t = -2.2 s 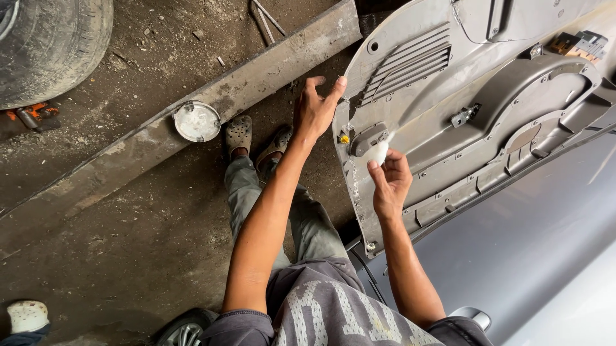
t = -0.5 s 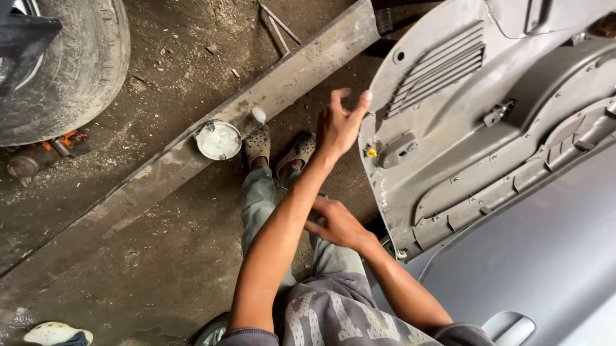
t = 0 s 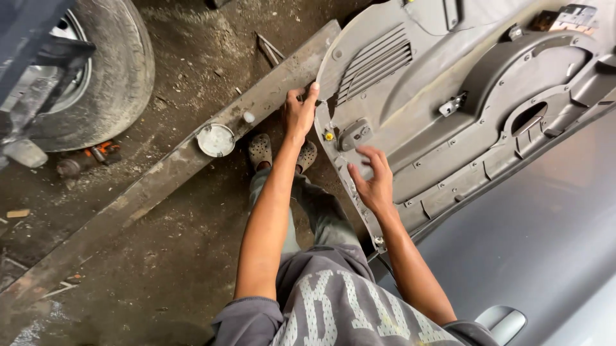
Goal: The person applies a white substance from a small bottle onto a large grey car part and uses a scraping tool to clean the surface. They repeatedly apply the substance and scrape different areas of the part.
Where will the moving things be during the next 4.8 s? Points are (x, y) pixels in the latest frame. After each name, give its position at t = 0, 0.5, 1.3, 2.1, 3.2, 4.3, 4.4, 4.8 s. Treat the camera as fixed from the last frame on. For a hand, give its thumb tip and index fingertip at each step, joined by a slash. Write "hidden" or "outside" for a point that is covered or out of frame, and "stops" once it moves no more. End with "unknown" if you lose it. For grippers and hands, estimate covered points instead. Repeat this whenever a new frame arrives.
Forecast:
grey car door panel: (457, 101) (474, 96) (475, 93) (472, 91) (471, 90) (456, 88) (452, 89) (453, 124)
left hand: (317, 82)/(305, 89) (317, 80)/(298, 89) (315, 81)/(304, 92) (314, 79)/(303, 87) (315, 78)/(305, 88) (295, 98)/(293, 104) (293, 109)/(292, 115) (319, 169)/(319, 169)
right hand: (350, 165)/(358, 149) (344, 169)/(353, 127) (343, 173)/(356, 133) (342, 171)/(353, 132) (342, 167)/(353, 130) (355, 170)/(361, 146) (363, 179)/(368, 157) (384, 225)/(390, 207)

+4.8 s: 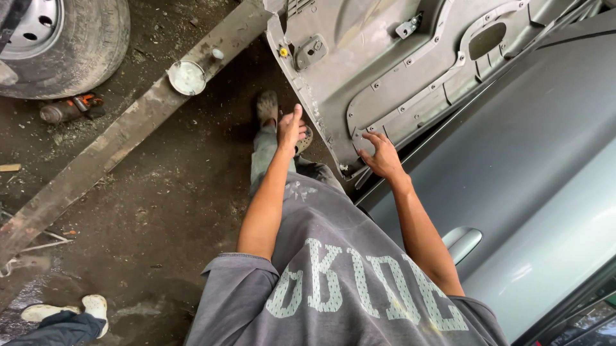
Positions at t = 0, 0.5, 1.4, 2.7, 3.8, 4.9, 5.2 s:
grey car door panel: (414, 43) (419, 56) (424, 74) (424, 82) stops
long black rubber trim strip: hidden hidden (495, 126) (482, 125) stops
left hand: (296, 106)/(299, 112) (327, 142)/(321, 146) (352, 179)/(348, 176) (354, 178)/(350, 179) (351, 178)/(347, 174) (362, 177)/(342, 174) (361, 175)/(343, 175)
right hand: (359, 151)/(364, 134) (372, 167)/(375, 153) (377, 181)/(375, 174) (370, 174)/(376, 174) (371, 170)/(381, 163) (363, 176)/(374, 168) (364, 176)/(374, 168)

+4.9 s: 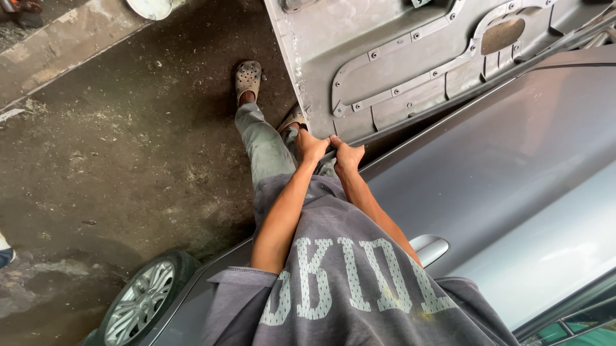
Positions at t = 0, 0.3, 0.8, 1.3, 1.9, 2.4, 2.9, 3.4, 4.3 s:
grey car door panel: (419, 34) (420, 33) (414, 28) (420, 34) (429, 30) (429, 29) (430, 28) (429, 23) (426, 28)
long black rubber trim strip: (472, 96) (474, 93) (472, 91) (475, 96) (487, 92) (489, 92) stops
left hand: (331, 138)/(311, 132) (331, 136)/(311, 133) (329, 139)/(316, 135) (329, 138)/(317, 139) (335, 147)/(320, 144) (337, 148)/(323, 140) (341, 146)/(320, 143) (335, 147)/(323, 145) (313, 139)/(322, 140)
right hand: (333, 136)/(347, 131) (334, 136)/(346, 130) (345, 131)/(353, 128) (342, 132)/(349, 132) (343, 133)/(351, 133) (343, 136)/(345, 143) (346, 135)/(347, 142) (348, 139)/(348, 142) (351, 139)/(341, 140)

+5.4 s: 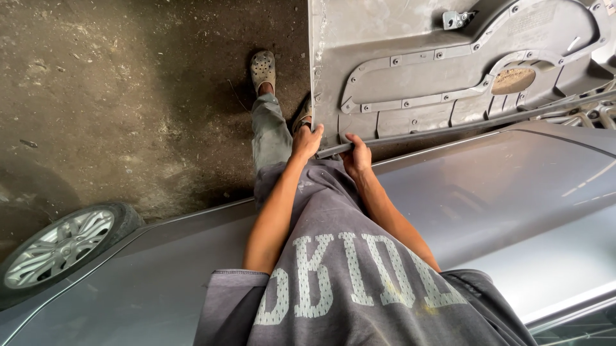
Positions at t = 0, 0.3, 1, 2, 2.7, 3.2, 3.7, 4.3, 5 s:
grey car door panel: (457, 38) (460, 32) (453, 16) (441, 10) (437, 6) (436, 1) (439, 10) (495, 16) (509, 6)
long black rubber trim strip: (496, 123) (496, 121) (485, 117) (476, 116) (476, 114) (477, 110) (471, 117) (501, 133) (516, 124)
left hand: (323, 126)/(316, 134) (318, 124)/(306, 139) (306, 146)/(309, 142) (306, 139)/(305, 139) (304, 138)/(302, 137) (310, 141)/(306, 133) (307, 143)/(308, 143) (317, 145)/(309, 146) (319, 141)/(315, 146)
right hand: (350, 134)/(346, 134) (346, 136)/(345, 138) (312, 136)/(321, 121) (286, 136)/(306, 124) (295, 129)/(302, 124) (291, 131)/(304, 124) (299, 129)/(309, 123) (356, 139)/(358, 131) (359, 154)/(361, 139)

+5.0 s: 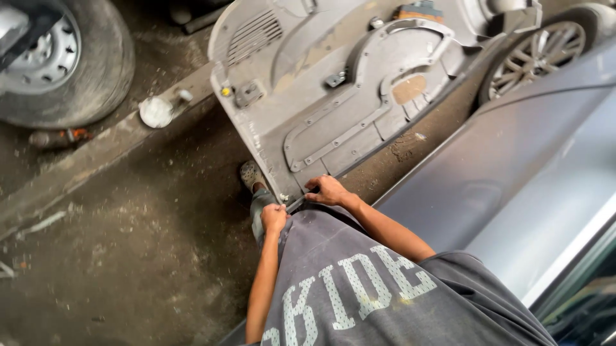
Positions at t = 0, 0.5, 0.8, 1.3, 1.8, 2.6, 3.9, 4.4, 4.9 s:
grey car door panel: (346, 69) (347, 69) (343, 70) (338, 68) (350, 62) (352, 50) (358, 58) (365, 52) (363, 53)
long black rubber trim strip: (409, 125) (411, 125) (408, 125) (402, 124) (412, 122) (409, 111) (407, 124) (408, 119) (412, 119)
left hand: (286, 204)/(286, 210) (287, 203)/(284, 208) (283, 202)/(281, 206) (285, 201)/(281, 209) (292, 190)/(290, 197) (286, 191)/(279, 198) (334, 177)/(322, 188) (335, 167)/(322, 181) (337, 175)/(329, 185)
right hand: (306, 197)/(307, 186) (308, 196)/(307, 187) (307, 193)/(305, 185) (322, 168)/(321, 162) (462, 82)/(471, 80) (472, 57)/(474, 52) (458, 63)/(456, 65) (464, 60)/(462, 63) (477, 34)/(468, 44)

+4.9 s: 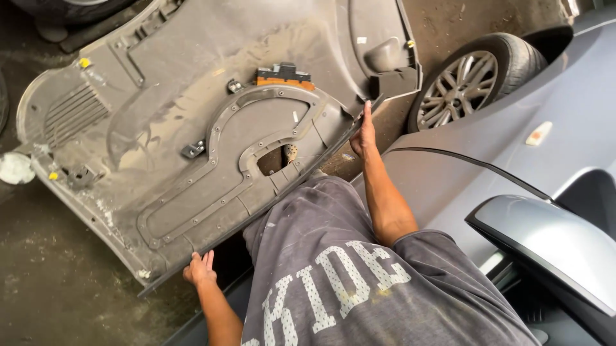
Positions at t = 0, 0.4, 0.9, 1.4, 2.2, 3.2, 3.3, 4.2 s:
grey car door panel: (219, 117) (224, 122) (221, 122) (223, 123) (225, 123) (223, 126) (221, 125) (225, 130)
long black rubber trim strip: (277, 200) (279, 203) (279, 203) (277, 205) (279, 205) (275, 209) (273, 209) (268, 212)
left hand: (195, 250)/(192, 254) (194, 255)/(194, 259) (195, 257)/(195, 261) (197, 258)/(196, 263) (196, 258)/(197, 263) (199, 259)/(197, 266) (198, 259)/(194, 269) (202, 247)/(205, 249)
right hand: (366, 102)/(358, 111) (378, 113)/(380, 108) (382, 110)/(379, 108) (373, 107)/(367, 109) (372, 105)/(370, 116) (367, 104)/(374, 111) (367, 105)/(372, 108) (371, 107)/(363, 114)

